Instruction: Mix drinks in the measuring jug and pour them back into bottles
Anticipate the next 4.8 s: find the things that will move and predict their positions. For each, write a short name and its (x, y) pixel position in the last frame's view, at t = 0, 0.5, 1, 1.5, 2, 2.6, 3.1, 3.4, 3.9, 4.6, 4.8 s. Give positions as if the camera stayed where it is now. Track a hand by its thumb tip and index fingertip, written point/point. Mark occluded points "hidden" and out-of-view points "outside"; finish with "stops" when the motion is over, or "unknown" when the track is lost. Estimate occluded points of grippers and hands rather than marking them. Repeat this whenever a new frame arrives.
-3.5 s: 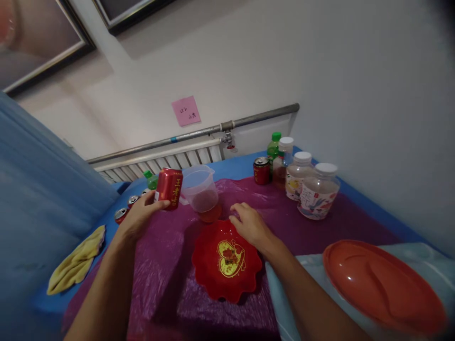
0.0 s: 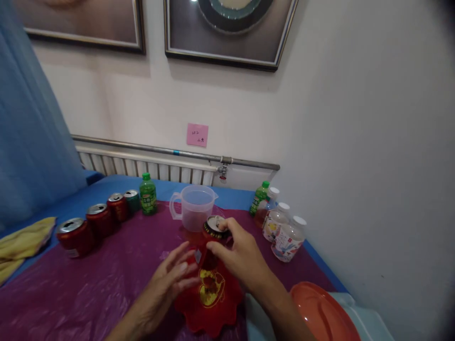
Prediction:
red drink can with black rim: (213, 242) (175, 220) (186, 186) (206, 191) stops
left hand: (184, 260)/(186, 245) (162, 224)/(168, 217) (178, 184)/(170, 178) (200, 188)/(189, 173) (203, 195)/(193, 180) stops
right hand: (213, 242)/(217, 236) (203, 229)/(206, 211) (230, 228)/(229, 225) (229, 233)/(226, 226) (227, 235)/(225, 227) (226, 238)/(223, 232) stops

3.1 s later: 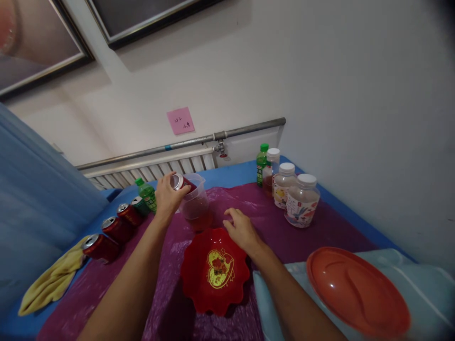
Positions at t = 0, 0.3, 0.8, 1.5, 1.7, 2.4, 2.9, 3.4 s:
red drink can with black rim: (183, 185) (183, 184) (184, 184) (183, 184) (182, 184) (181, 183) (160, 190) (136, 225)
left hand: (187, 186)/(176, 173) (187, 186)/(176, 173) (187, 185)/(176, 173) (187, 186)/(176, 173) (187, 186)/(176, 173) (181, 180)/(167, 170) (157, 192)/(149, 183) (144, 233)/(135, 223)

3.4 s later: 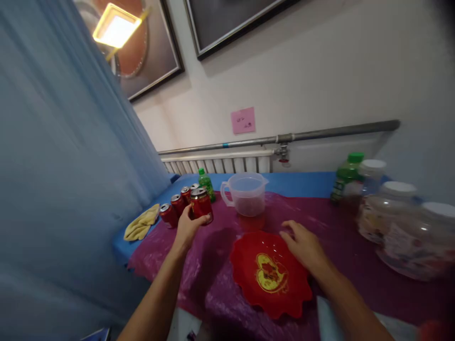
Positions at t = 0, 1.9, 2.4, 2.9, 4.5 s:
clear bottle with pink and blue label: (419, 242) (412, 241) (385, 235) (246, 234) (213, 187)
white bottle cap: (441, 211) (438, 214) (390, 199) (261, 194) (295, 163)
right hand: (283, 230)/(278, 227) (395, 234)/(437, 217) (368, 234)/(393, 202) (244, 234)/(256, 205) (302, 163)/(295, 160)

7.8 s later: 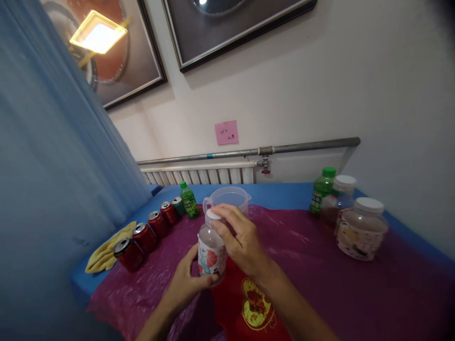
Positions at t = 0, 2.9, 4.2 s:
clear bottle with pink and blue label: (212, 251) (175, 214) (175, 214)
clear bottle with yellow and white label: (361, 231) (343, 230) (189, 250)
white bottle cap: (214, 216) (170, 201) (170, 201)
white bottle cap: (369, 206) (352, 199) (252, 204)
left hand: (216, 273)/(211, 244) (203, 302)/(201, 281) (171, 265)/(178, 253)
right hand: (216, 221)/(209, 211) (332, 227)/(351, 206) (253, 204)/(255, 199)

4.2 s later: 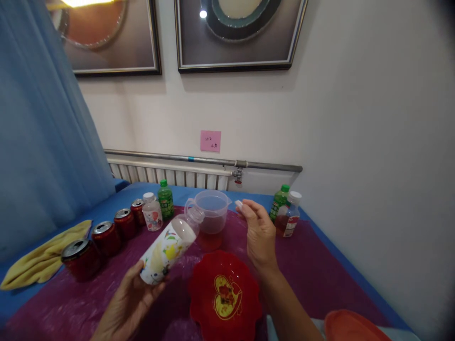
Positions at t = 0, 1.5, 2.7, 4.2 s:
clear bottle with yellow and white label: (168, 248) hidden hidden (219, 275)
white bottle cap: (239, 205) (270, 224) (264, 227) (233, 239)
right hand: (243, 204)/(243, 200) (259, 220)/(253, 221) (253, 221)/(250, 223) (236, 237)/(229, 225)

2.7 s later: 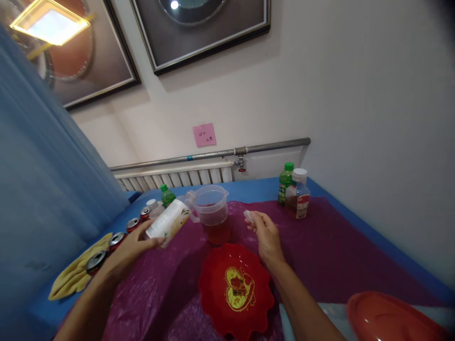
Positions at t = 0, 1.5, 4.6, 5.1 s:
clear bottle with yellow and white label: hidden (208, 279) (149, 233) (149, 233)
iced tea bottle with green neck band: (297, 195) (297, 195) (197, 255) (159, 300)
white bottle cap: (248, 217) (214, 238) (140, 217) (140, 217)
white tea bottle cap: (300, 173) (300, 173) (215, 195) (199, 226)
right hand: (252, 211)/(250, 213) (226, 232)/(219, 220) (196, 263)/(205, 234) (191, 227)/(192, 215)

